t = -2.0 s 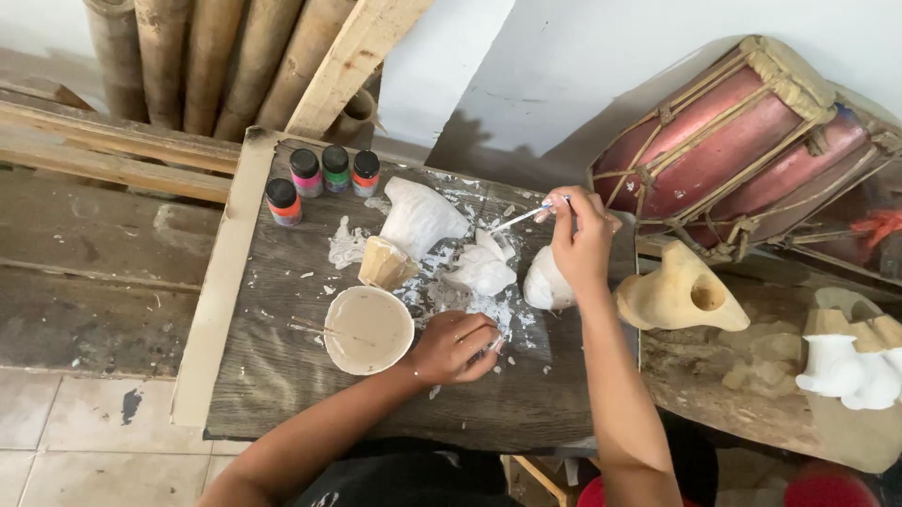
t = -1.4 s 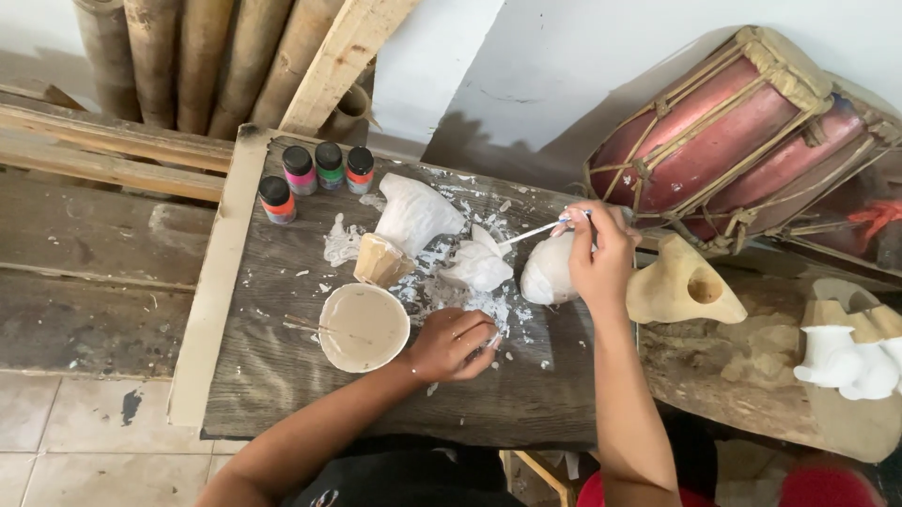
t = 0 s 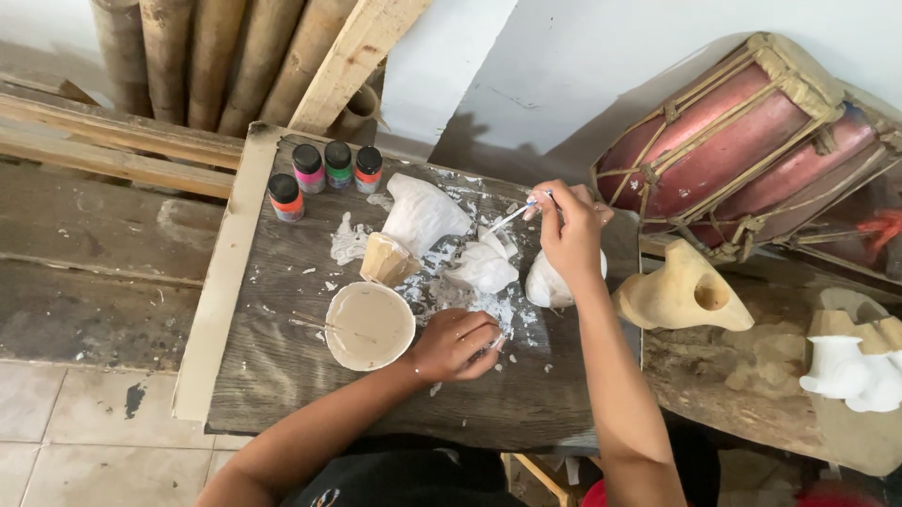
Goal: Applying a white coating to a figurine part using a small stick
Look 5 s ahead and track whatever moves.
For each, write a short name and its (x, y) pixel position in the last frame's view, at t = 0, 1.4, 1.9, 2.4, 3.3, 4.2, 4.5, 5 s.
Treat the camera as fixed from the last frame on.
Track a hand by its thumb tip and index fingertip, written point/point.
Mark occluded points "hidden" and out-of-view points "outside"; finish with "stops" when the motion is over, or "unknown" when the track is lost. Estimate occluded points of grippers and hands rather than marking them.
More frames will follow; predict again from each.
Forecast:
thin white-coated stick: (517, 214) (563, 242) (522, 308) (513, 320) (517, 310) (633, 290) (633, 280) (636, 275)
left hand: (498, 340)/(497, 339) (494, 341)/(497, 340) (483, 347)/(478, 352) (477, 377)/(488, 376) (484, 376)/(496, 360) (571, 283)/(579, 229) (567, 247)/(571, 205) (577, 238)/(578, 197)
right hand: (540, 193)/(533, 199) (623, 251)/(603, 248) (534, 369)/(538, 354) (509, 380)/(507, 362) (498, 374)/(503, 355) (560, 343)/(602, 323) (548, 333)/(600, 311) (547, 328)/(603, 306)

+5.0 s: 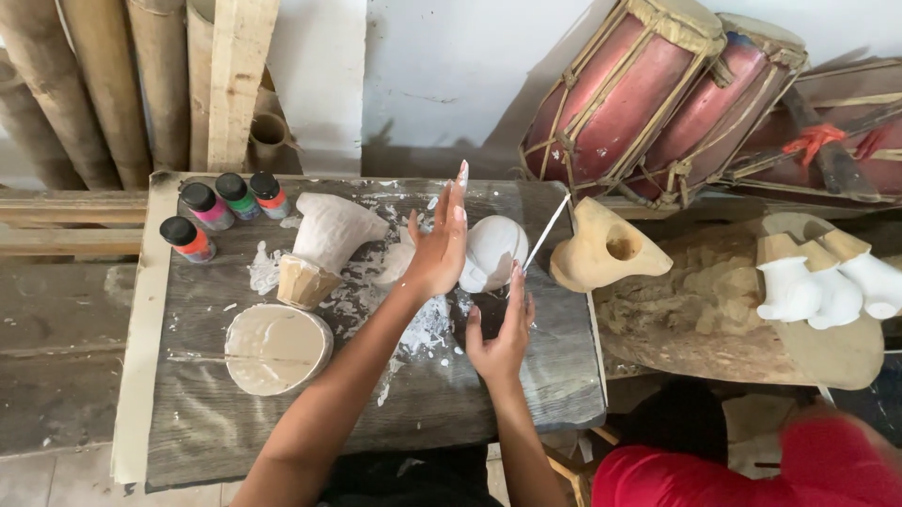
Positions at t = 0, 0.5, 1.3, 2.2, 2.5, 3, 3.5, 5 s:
thin white-coated stick: (544, 235) (543, 228) (554, 241) (549, 261) (540, 257) (514, 240) (424, 201) (474, 187)
round white figurine head: (493, 253) (493, 253) (489, 262) (475, 300) (458, 310) (441, 314) (422, 326) (426, 319)
left hand: (462, 209)/(464, 170) (459, 203)/(463, 166) (467, 215)/(469, 177) (450, 267)/(452, 216) (415, 283)/(413, 227) (347, 328)/(357, 269) (336, 370)/(328, 315) (353, 272)/(335, 250)
right hand: (473, 307)/(517, 272) (472, 305)/(516, 268) (480, 318)/(529, 277) (472, 346)/(524, 303) (465, 346)/(518, 299) (449, 341)/(499, 280) (424, 319)/(434, 244) (462, 247)/(445, 190)

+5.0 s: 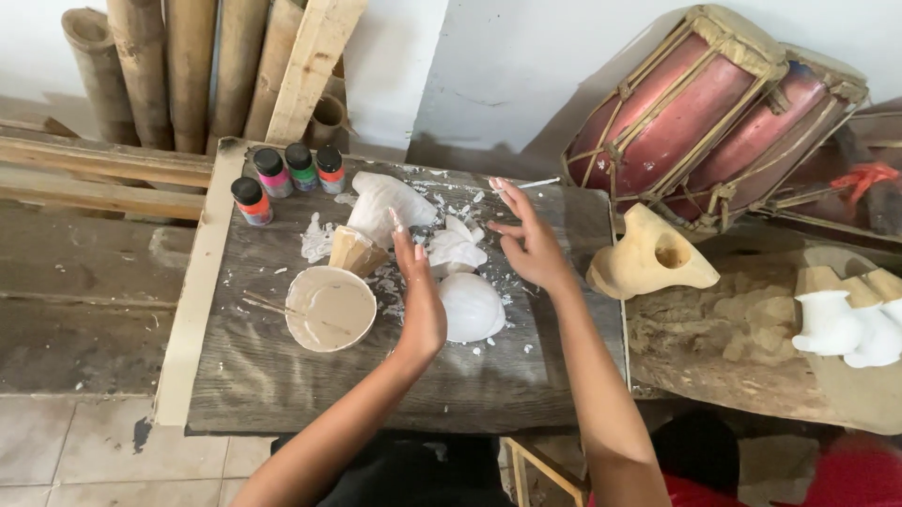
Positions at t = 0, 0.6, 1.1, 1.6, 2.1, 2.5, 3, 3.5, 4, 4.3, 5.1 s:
thin white-coated stick: (530, 184) (522, 184) (520, 185) (522, 188) hidden hidden hidden (577, 202) (509, 291) (400, 329) (466, 324)
small white carved figurine piece: (455, 246) (455, 246) (455, 246) (455, 245) (471, 237) (491, 231) stops
left hand: (414, 249)/(394, 229) (424, 247)/(422, 204) (418, 259)/(415, 215) (410, 260)/(406, 218) (415, 257)/(411, 213) (415, 236)/(432, 195) (423, 222)/(434, 200) (376, 254)/(413, 193) (299, 338)/(347, 244) (204, 350)/(254, 276) (294, 271)/(303, 226)
right hand: (510, 242)/(502, 184) (504, 243)/(495, 183) (504, 247)/(494, 181) (505, 246)/(504, 180) (515, 236)/(526, 172) (528, 215)/(539, 158) (535, 205)/(543, 150) (584, 240)/(609, 192) (608, 313)/(577, 314) (472, 326)/(445, 328) (342, 317)/(348, 324)

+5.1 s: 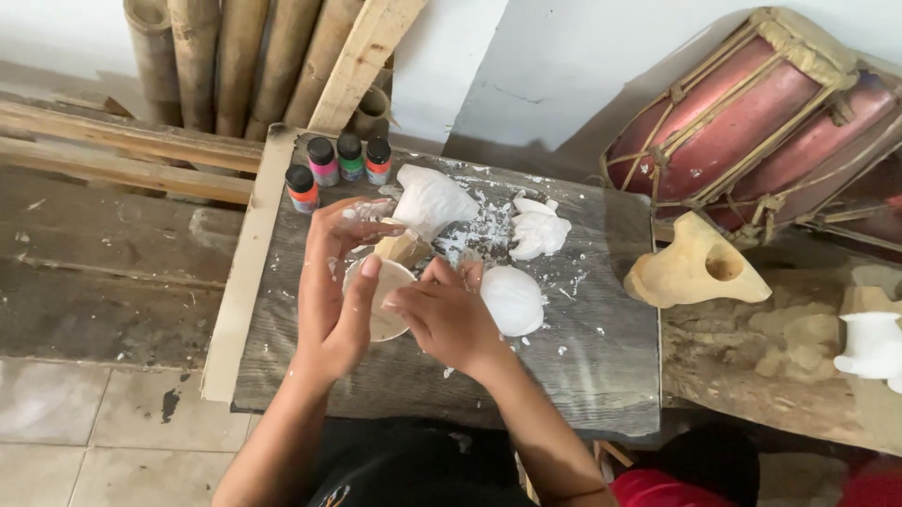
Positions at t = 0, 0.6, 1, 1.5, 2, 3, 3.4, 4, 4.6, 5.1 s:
thin white-coated stick: (514, 318) (556, 317) (560, 318) (557, 320) (549, 320) (529, 294) (527, 301) (509, 297) (550, 314) (564, 317)
left hand: (370, 258)/(376, 214) (411, 244)/(430, 215) (477, 236)/(480, 206) (473, 232)/(467, 199) (463, 224)/(454, 194) stops
right hand: (392, 305)/(396, 311) (644, 327)/(609, 330) (641, 328)/(609, 329) (629, 333)/(598, 336) (604, 327)/(574, 327) (563, 293)/(545, 296) (565, 296)/(547, 306) (545, 298)/(525, 305) (598, 310)/(575, 315) (623, 318)/(595, 323)

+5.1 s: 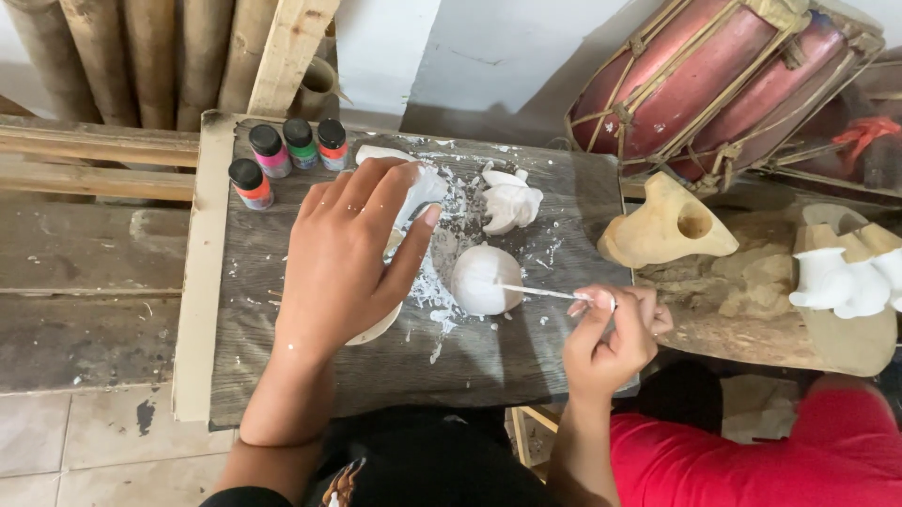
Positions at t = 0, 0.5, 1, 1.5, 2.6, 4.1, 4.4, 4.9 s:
thin white-coated stick: (545, 293) (527, 287) (549, 297) (568, 312) (526, 305) (575, 300) (540, 283) (512, 297)
left hand: (430, 213)/(416, 176) (456, 297)/(452, 211) (447, 306)/(452, 213) (448, 305)/(453, 215) (442, 296)/(448, 209) (445, 283)/(427, 205) (446, 287)/(437, 207) (408, 237)/(410, 194)
right hand: (604, 290)/(576, 295) (573, 286)/(551, 286) (597, 293)/(574, 296) (626, 316)/(598, 318) (567, 312)/(549, 308) (638, 304)/(608, 305) (596, 287)/(569, 287) (590, 308)/(562, 306)

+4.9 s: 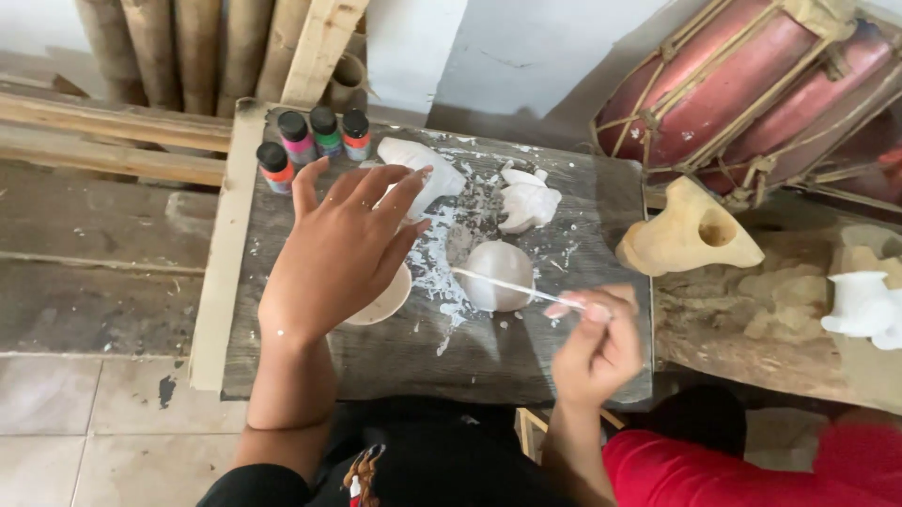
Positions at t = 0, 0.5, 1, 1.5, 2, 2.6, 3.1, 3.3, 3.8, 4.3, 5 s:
thin white-coated stick: (519, 289) (521, 290) (524, 291) (537, 316) (544, 327) (547, 325) (559, 324) (563, 323) (553, 317) (561, 322) (535, 322)
left hand: (419, 221)/(424, 179) (347, 257)/(346, 221) (367, 271)/(368, 257) (439, 312)/(465, 296) (465, 348)/(480, 348) (474, 335)/(483, 317) (503, 317)/(477, 264) (509, 313)/(479, 254) (513, 323)/(474, 271) (512, 322)/(473, 270) (511, 319)/(472, 260)
right hand: (597, 304)/(569, 302) (373, 283)/(378, 280) (607, 294)/(577, 298) (590, 332)/(566, 331) (588, 342)/(565, 337) (593, 338)/(572, 337) (610, 339)/(583, 336) (615, 341)/(591, 336) (604, 329)/(578, 327) (607, 330)/(581, 330) (580, 332)/(555, 333)

